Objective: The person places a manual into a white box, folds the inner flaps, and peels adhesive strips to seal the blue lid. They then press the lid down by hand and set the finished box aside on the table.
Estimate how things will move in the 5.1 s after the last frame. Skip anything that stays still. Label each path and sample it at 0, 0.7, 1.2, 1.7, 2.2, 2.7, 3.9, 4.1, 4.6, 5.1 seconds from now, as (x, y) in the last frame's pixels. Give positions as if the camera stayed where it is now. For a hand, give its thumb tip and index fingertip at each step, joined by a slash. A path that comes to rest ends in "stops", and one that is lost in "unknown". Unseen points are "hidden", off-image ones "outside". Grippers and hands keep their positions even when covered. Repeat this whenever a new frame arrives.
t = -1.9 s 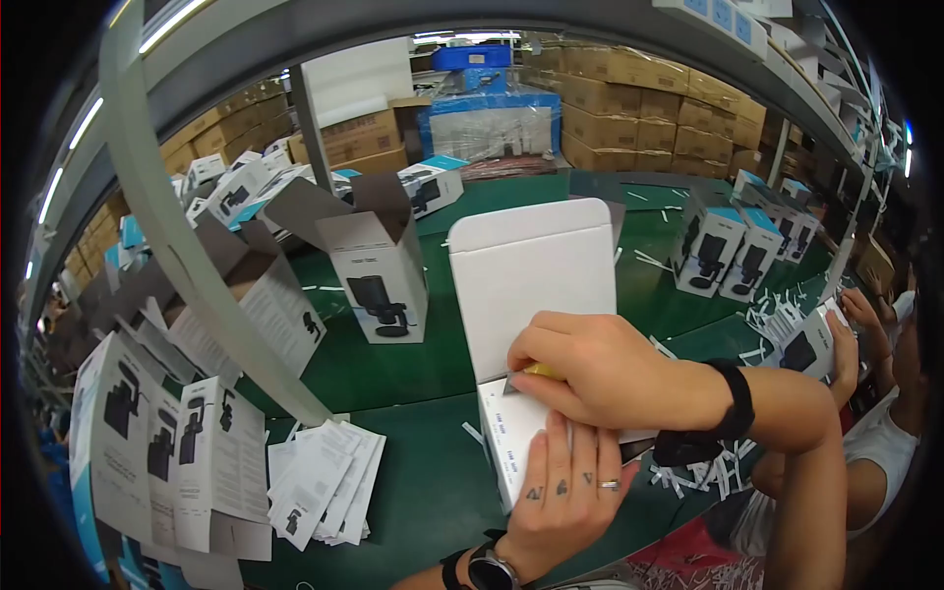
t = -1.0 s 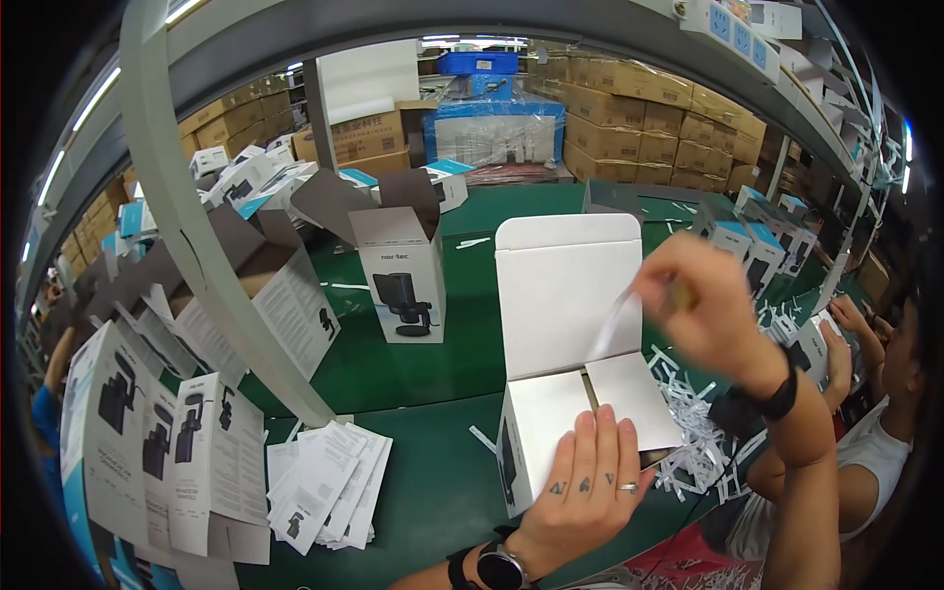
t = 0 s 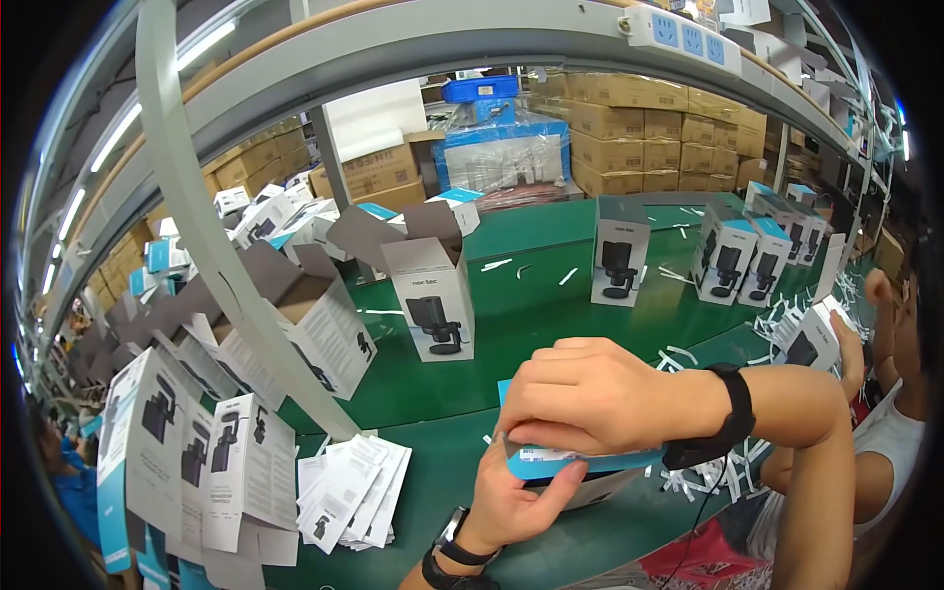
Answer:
white box with blue lid: (578, 457) (561, 445) (537, 439) (546, 437) (544, 429) (558, 411) (607, 285) stops
white box with blue lid: (317, 332) (317, 332) (317, 332) (317, 332) (317, 332) (317, 332) (357, 352) (375, 394) (514, 396) (482, 408)
yellow utility knife: (738, 349) (795, 297) (641, 460) hidden hidden hidden hidden hidden hidden (590, 439)
white adhesive backing strip: (549, 454) (748, 345) hidden hidden hidden hidden hidden hidden hidden hidden
left hand: (577, 476)/(572, 455) (543, 460)/(513, 441) (505, 486)/(496, 470) (531, 498)/(528, 460) (560, 489)/(558, 445) (541, 428)/(525, 349) (340, 349)/(289, 335) (341, 426)/(323, 412) (344, 464)/(323, 441) (318, 501)/(308, 497)
right hand: (522, 445)/(524, 428) (753, 276)/(768, 261) (593, 464)/(587, 439) (602, 483)/(604, 449) (599, 475)/(600, 460) (630, 419)/(622, 411) (561, 452)/(555, 431) (563, 444)/(560, 427) (605, 419)/(591, 407) (612, 401)/(573, 402)

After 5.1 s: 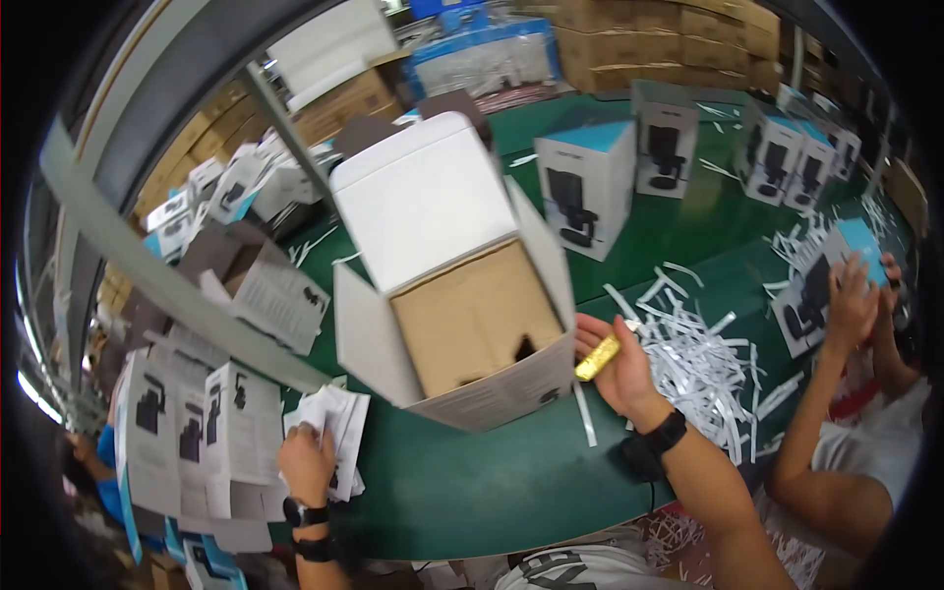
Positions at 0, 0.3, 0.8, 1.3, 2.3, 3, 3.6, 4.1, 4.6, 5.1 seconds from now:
white box with blue lid: (472, 324) (469, 320) (456, 324) (473, 321) (475, 320) (475, 320) (475, 336) (471, 336) (457, 356) (421, 375)
yellow utility knife: (596, 358) (614, 340) (628, 332) (606, 356) (633, 384) (600, 388) (587, 398) (593, 390) (602, 377) (617, 353)
white paper manual: (327, 420) (299, 414) (378, 430) (446, 439) (325, 303) (373, 352) (373, 352) hidden hidden hidden
left hand: (323, 438)/(315, 435) (223, 429)/(226, 425) (423, 433)/(422, 409) (454, 465)/(450, 456) (287, 219)/(306, 207) (333, 379)/(300, 291) (386, 403)/(308, 301) (355, 360)/(323, 306) (341, 374)/(327, 324) (341, 413)/(293, 345)
right hand: (622, 315)/(577, 314) (626, 315)/(576, 314) (635, 315)/(588, 295) (620, 332)/(570, 309) (640, 377)/(627, 350) (602, 411)/(608, 402) (609, 403)/(591, 371) (590, 416)/(569, 408) (593, 380)/(587, 374) (673, 285)/(610, 304)

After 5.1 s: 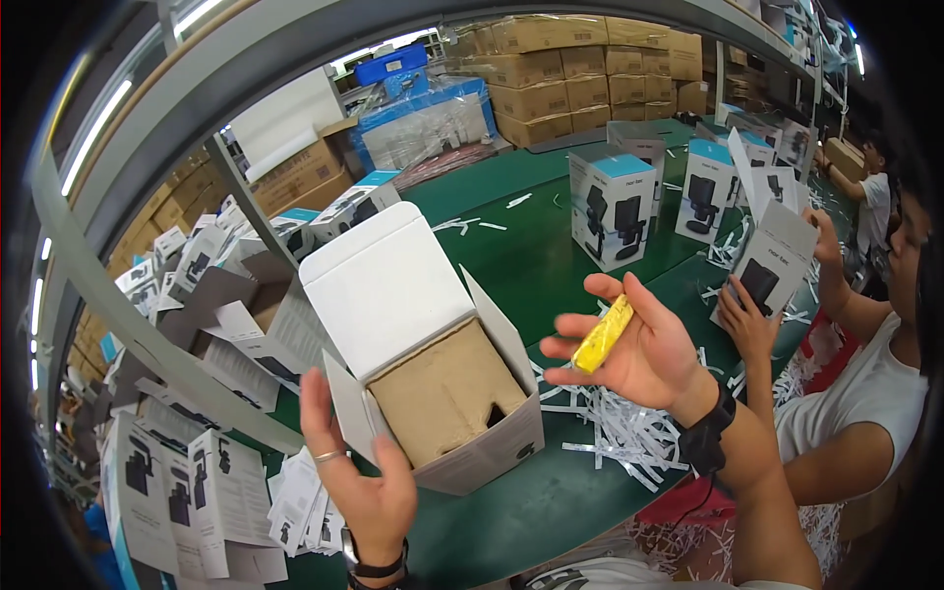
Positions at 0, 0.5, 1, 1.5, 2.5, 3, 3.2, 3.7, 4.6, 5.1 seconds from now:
white box with blue lid: (447, 391) (428, 400) (415, 393) (400, 397) (373, 404) (360, 419) (355, 416) (358, 420) (306, 509) (284, 486)
yellow utility knife: (603, 335) (539, 331) (482, 327) (487, 350) (378, 388) (332, 403) (317, 421) hidden hidden hidden
white adhesive backing strip: hidden hidden (382, 441) (382, 441) (382, 441) (382, 441) (377, 453) (495, 326) hidden hidden
left hand: (376, 440)/(324, 379) (412, 457)/(363, 405) (480, 450)/(443, 407) unknown
right hand: (631, 280)/(593, 297) (521, 378)/(497, 365) (487, 338)/(486, 325) (463, 361)/(472, 350) (488, 365)/(479, 338) (326, 412)/(325, 401) (314, 431)/(309, 419) (445, 313)/(432, 270) (254, 478)/(248, 464) (270, 448)/(262, 421)

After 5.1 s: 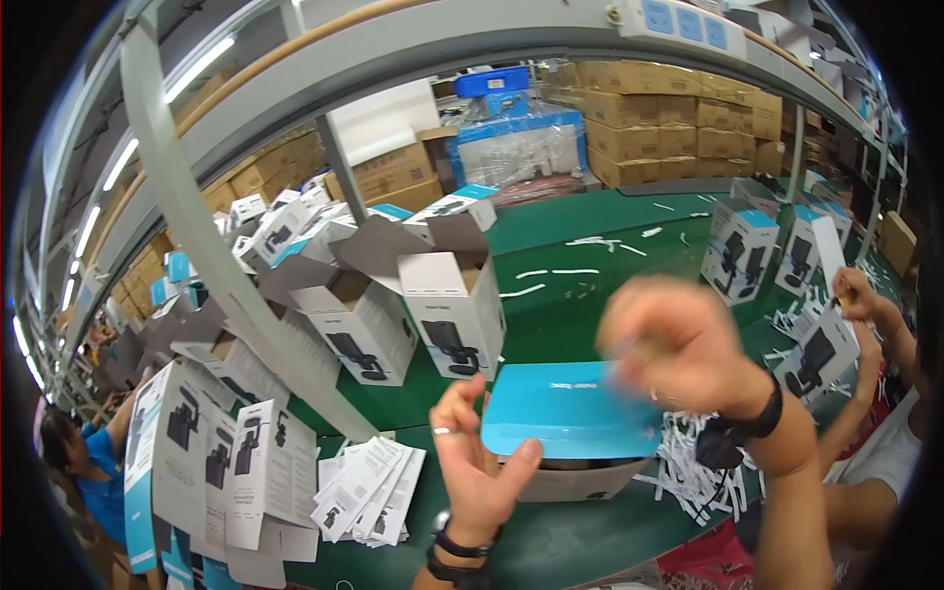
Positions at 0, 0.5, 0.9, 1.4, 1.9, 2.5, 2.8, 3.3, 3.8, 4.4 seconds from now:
white box with blue lid: (568, 428) (612, 408) (604, 396) (612, 402) (634, 397) (628, 267) (649, 266) stops
white box with blue lid: (361, 327) (361, 327) (361, 327) (361, 327) (361, 327) (361, 327) (413, 319) (477, 403) (552, 408) (567, 388)
yellow utility knife: hidden (695, 435) (689, 442) (681, 449) (660, 433) (641, 419) (629, 430) (636, 422) hidden hidden
left hand: (536, 443)/(511, 406) (578, 464)/(572, 427) (599, 461)/(594, 428) (607, 458)/(599, 428) (580, 457)/(556, 399) (618, 274)/(597, 238) (412, 289)/(346, 273) (478, 462)/(401, 409) outside outside
right hand: (645, 361)/(645, 333) (651, 446)/(652, 410) (642, 446)/(645, 424) (641, 449)/(643, 433) (643, 440)/(642, 428) (638, 408)/(631, 403) (627, 420)/(620, 415) (625, 417)/(621, 410) (622, 420)/(621, 410) (622, 426)/(619, 411)

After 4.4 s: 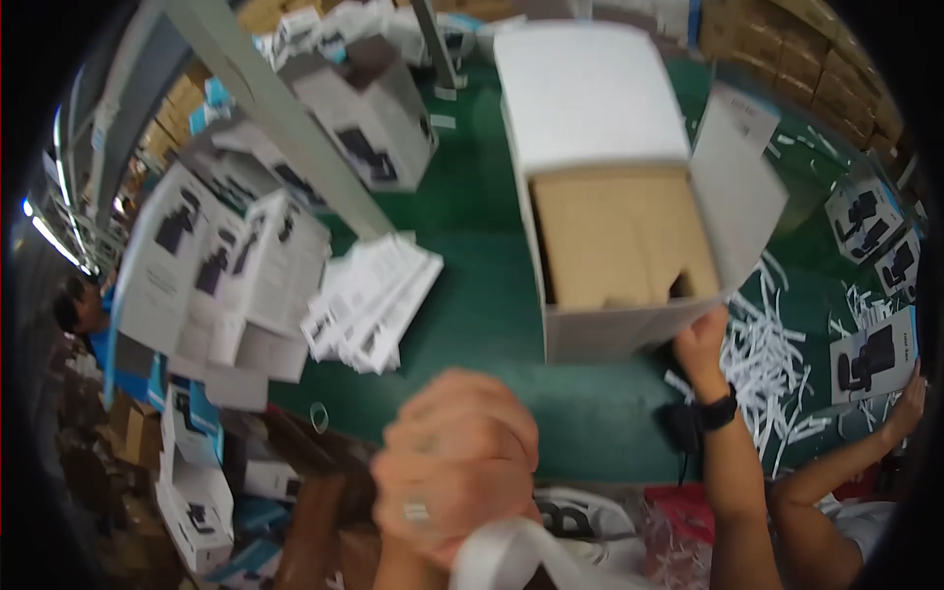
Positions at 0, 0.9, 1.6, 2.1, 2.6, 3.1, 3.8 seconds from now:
white box with blue lid: (622, 236) (594, 251) (586, 246) (585, 250) (583, 253) (588, 249) (603, 231)
yellow utility knife: hidden hidden (676, 319) (676, 317) (673, 322) (689, 285) (717, 199)
white paper manual: (361, 299) (362, 299) hidden outside (707, 19) hidden hidden
left hand: outside/(547, 561) (377, 307)/(366, 301) (466, 113)/outside (437, 94)/outside (460, 116)/outside (522, 316)/(451, 181) (658, 338)/(630, 258)
right hand: (672, 309)/(674, 288) (659, 307)/(663, 295) (661, 309)/(661, 296) (660, 306)/(659, 295) (658, 309)/(659, 298) (690, 293)/(693, 274) (686, 190)/(701, 188)

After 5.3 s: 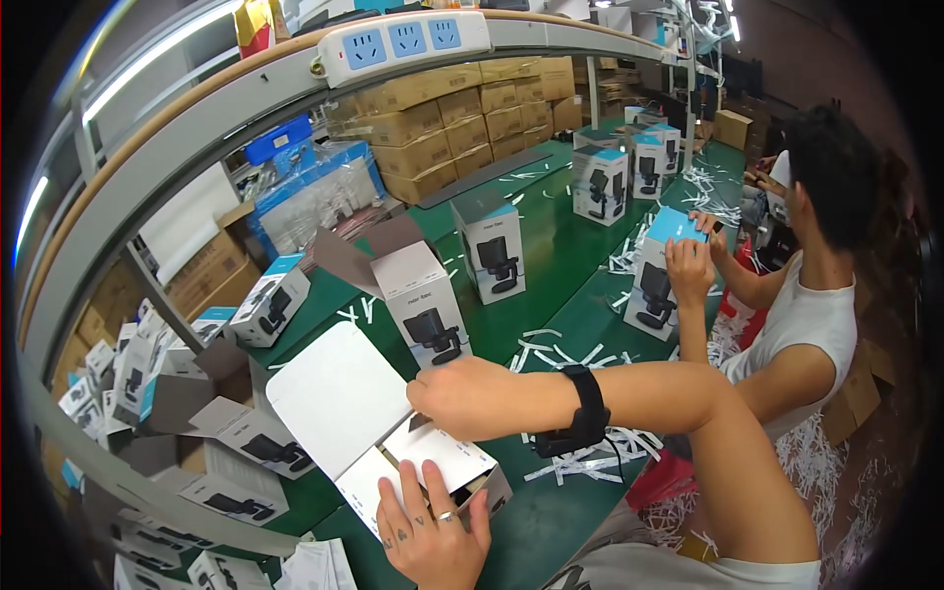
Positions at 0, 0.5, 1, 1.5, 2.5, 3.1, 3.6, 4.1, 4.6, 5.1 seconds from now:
white box with blue lid: (406, 450) (392, 460) (376, 472) (368, 473) (354, 497) (331, 514) (355, 498) (366, 501) (364, 500) (372, 345)
yellow utility knife: hidden hidden (351, 465) (345, 492) (387, 484) (329, 531) hidden hidden hidden (482, 430)
left hand: (475, 496)/(426, 471) (460, 512)/(423, 484) (449, 514)/(416, 489) (439, 519)/(412, 496) (382, 540)/(372, 521) (375, 547)/(362, 533) (347, 547)/(321, 528) (384, 565)/(372, 544) (396, 554)/(360, 520) (383, 358)/(335, 334)
right hand: (425, 423)/(428, 406) (532, 406)/(529, 398) (347, 475)/(340, 466) (345, 507)/(337, 499) (385, 505)/(360, 488) (335, 554)/(319, 537) (478, 431)/(468, 403) (433, 530)/(420, 512) (423, 527)/(417, 526) (468, 424)/(468, 412)

